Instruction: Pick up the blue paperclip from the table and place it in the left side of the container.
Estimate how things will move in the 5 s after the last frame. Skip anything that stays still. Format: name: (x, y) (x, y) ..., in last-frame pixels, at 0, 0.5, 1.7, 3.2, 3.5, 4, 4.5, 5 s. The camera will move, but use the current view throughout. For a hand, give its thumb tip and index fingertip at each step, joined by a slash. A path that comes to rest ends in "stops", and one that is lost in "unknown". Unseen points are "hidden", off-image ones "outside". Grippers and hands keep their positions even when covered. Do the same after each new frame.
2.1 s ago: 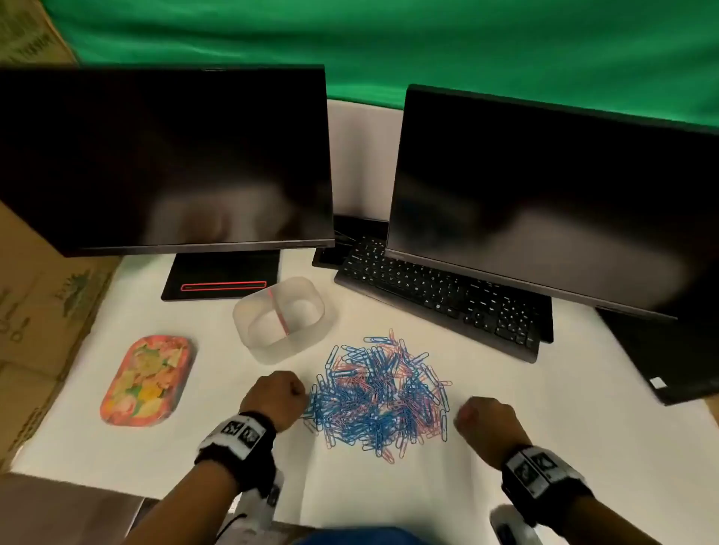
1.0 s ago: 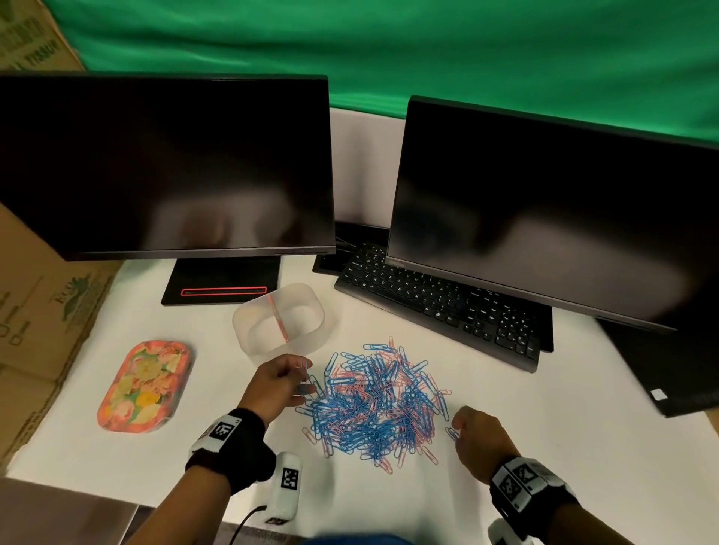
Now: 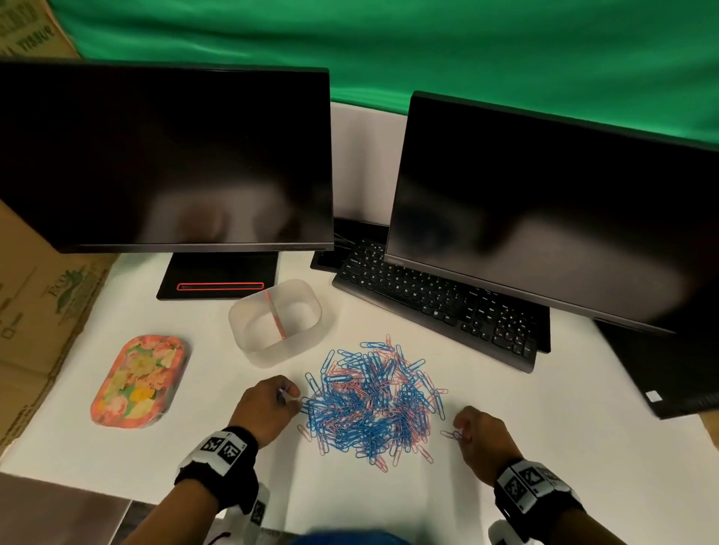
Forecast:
small bunch of blue paperclips: (286, 396) hidden (266, 333) stops
small bunch of blue paperclips: hidden hidden hidden hidden hidden hidden (345, 394) (325, 372)
left hand: (299, 402)/(297, 400) (296, 405)/(293, 409) (249, 310)/(251, 309) (306, 417)/(306, 414) (298, 407)/(313, 401) (278, 395)/(299, 388) (308, 408)/(302, 405) (299, 400)/(298, 402)
right hand: (467, 433)/(455, 426) (454, 415)/(451, 418) (310, 313)/(299, 309) (450, 402)/(439, 395) (447, 394)/(430, 390) (413, 390)/(396, 394) (340, 404)/(339, 402) (328, 407)/(323, 409)

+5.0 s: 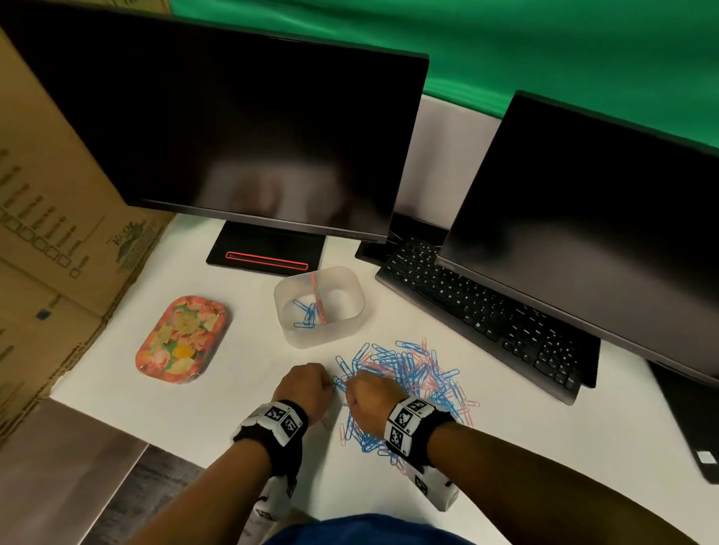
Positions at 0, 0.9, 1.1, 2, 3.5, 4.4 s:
small bunch of blue paperclips: (361, 364) (330, 315) (313, 303) hidden hidden hidden
left hand: (329, 386)/(327, 388) (293, 307)/(302, 297) (288, 285)/(295, 291) (353, 417)/(351, 412) (350, 391)/(359, 387) (362, 412)/(364, 412)
right hand: (357, 399)/(351, 399) (317, 305)/(311, 306) (309, 291)/(306, 292) (394, 415)/(384, 406) (400, 447)/(393, 434) (430, 391)/(414, 385)

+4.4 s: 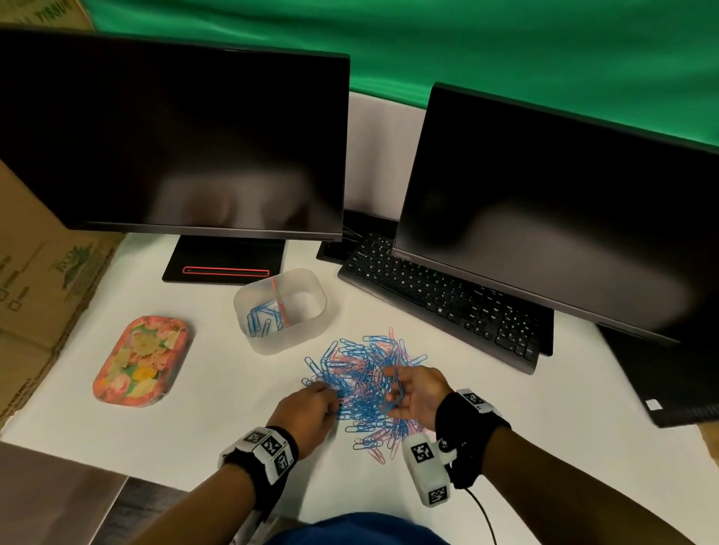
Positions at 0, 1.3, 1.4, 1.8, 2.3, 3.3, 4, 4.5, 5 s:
small bunch of blue paperclips: hidden hidden hidden hidden hidden (398, 378) (381, 384) (368, 389) (293, 319)
small bunch of blue paperclips: hidden hidden hidden hidden hidden hidden hidden (305, 372) (269, 309)
left hand: (334, 409)/(337, 408) (260, 307)/(257, 299) (256, 306)/(254, 292) (288, 347)/(294, 348) (306, 404)/(305, 405) (297, 380)/(304, 365) (303, 391)/(303, 392) (299, 379)/(308, 382) (262, 320)/(271, 315)
right hand: (398, 379)/(383, 376) (264, 302)/(262, 295) (269, 302)/(265, 296) (326, 350)/(312, 347) (351, 435)/(347, 436) (397, 366)/(388, 361) (361, 425)/(357, 421) (358, 376)/(353, 377) (287, 311)/(278, 311)

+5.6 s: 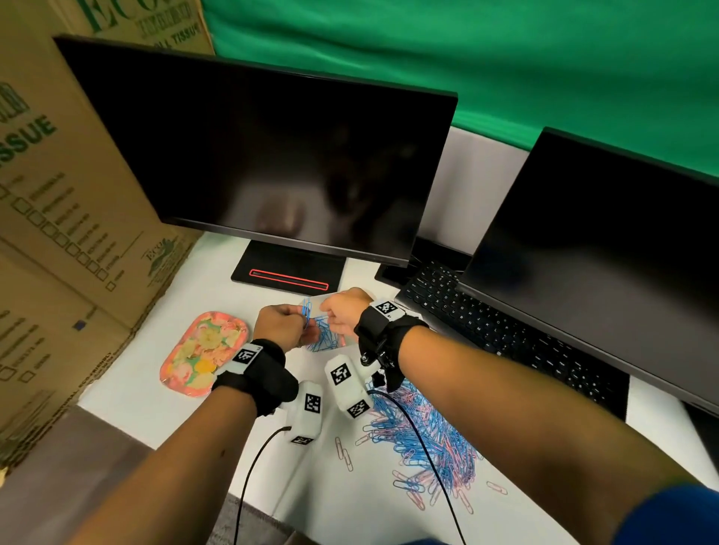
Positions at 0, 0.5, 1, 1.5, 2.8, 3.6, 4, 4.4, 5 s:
left hand: (299, 325)/(309, 319) (319, 326)/(313, 320) (369, 360)/(371, 364) (349, 386)/(346, 381) (384, 368)/(377, 368) (372, 376)/(383, 369) (374, 371)/(382, 371) (342, 347)/(352, 340) (308, 307)/(313, 310)
right hand: (317, 308)/(320, 307) (400, 336)/(395, 324) (457, 385)/(443, 379) (437, 367)/(426, 360) (435, 365)/(440, 365) (405, 365)/(392, 354) (405, 369)/(400, 362) (401, 352)/(394, 357) (314, 309)/(316, 313)

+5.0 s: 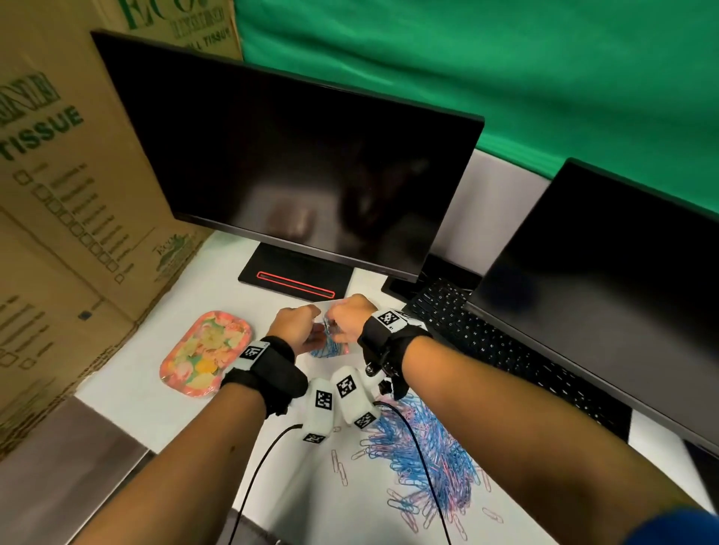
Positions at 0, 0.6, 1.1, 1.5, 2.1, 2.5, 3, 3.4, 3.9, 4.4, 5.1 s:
small bunch of blue paperclips: hidden hidden hidden hidden (384, 396) (322, 334) hidden hidden hidden hidden hidden
left hand: (316, 314)/(320, 319) (371, 357)/(376, 361) (382, 425)/(390, 421) (379, 423)/(383, 422) (387, 378)/(392, 379) (323, 320)/(328, 319) (330, 324)/(336, 322) (364, 401)/(378, 397) (362, 406)/(359, 406) (351, 388)/(365, 392) (370, 421)/(374, 425)
right hand: (321, 317)/(323, 321) (422, 381)/(409, 386) (424, 479)/(419, 465) (432, 465)/(429, 470) (443, 411)/(441, 421) (357, 337)/(356, 348) (377, 338)/(375, 347) (421, 438)/(413, 443) (385, 431)/(382, 423) (395, 426)/(387, 430) (439, 424)/(438, 428)

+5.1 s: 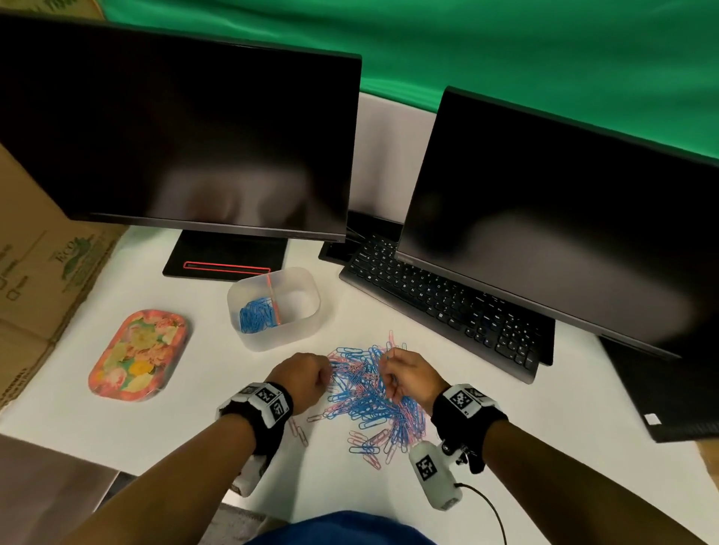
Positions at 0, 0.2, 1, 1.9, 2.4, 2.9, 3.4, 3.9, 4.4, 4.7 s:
small bunch of blue paperclips: hidden (392, 391) hidden hidden (345, 347) (261, 304) hidden hidden hidden hidden
left hand: (321, 383)/(326, 386) (322, 373)/(331, 369) (330, 407)/(325, 406) (335, 392)/(333, 394) (318, 357)/(313, 363) (250, 311)/(251, 311) (313, 360)/(318, 362) (347, 403)/(338, 403) (330, 399)/(338, 400) (323, 381)/(333, 378)
right hand: (384, 369)/(383, 372) (379, 397)/(378, 401) (375, 420)/(374, 411) (381, 371)/(389, 385) (347, 337)/(342, 343) (265, 294)/(264, 291) (363, 375)/(354, 385) (368, 446)/(369, 444) (384, 408)/(372, 406) (392, 394)/(381, 388)

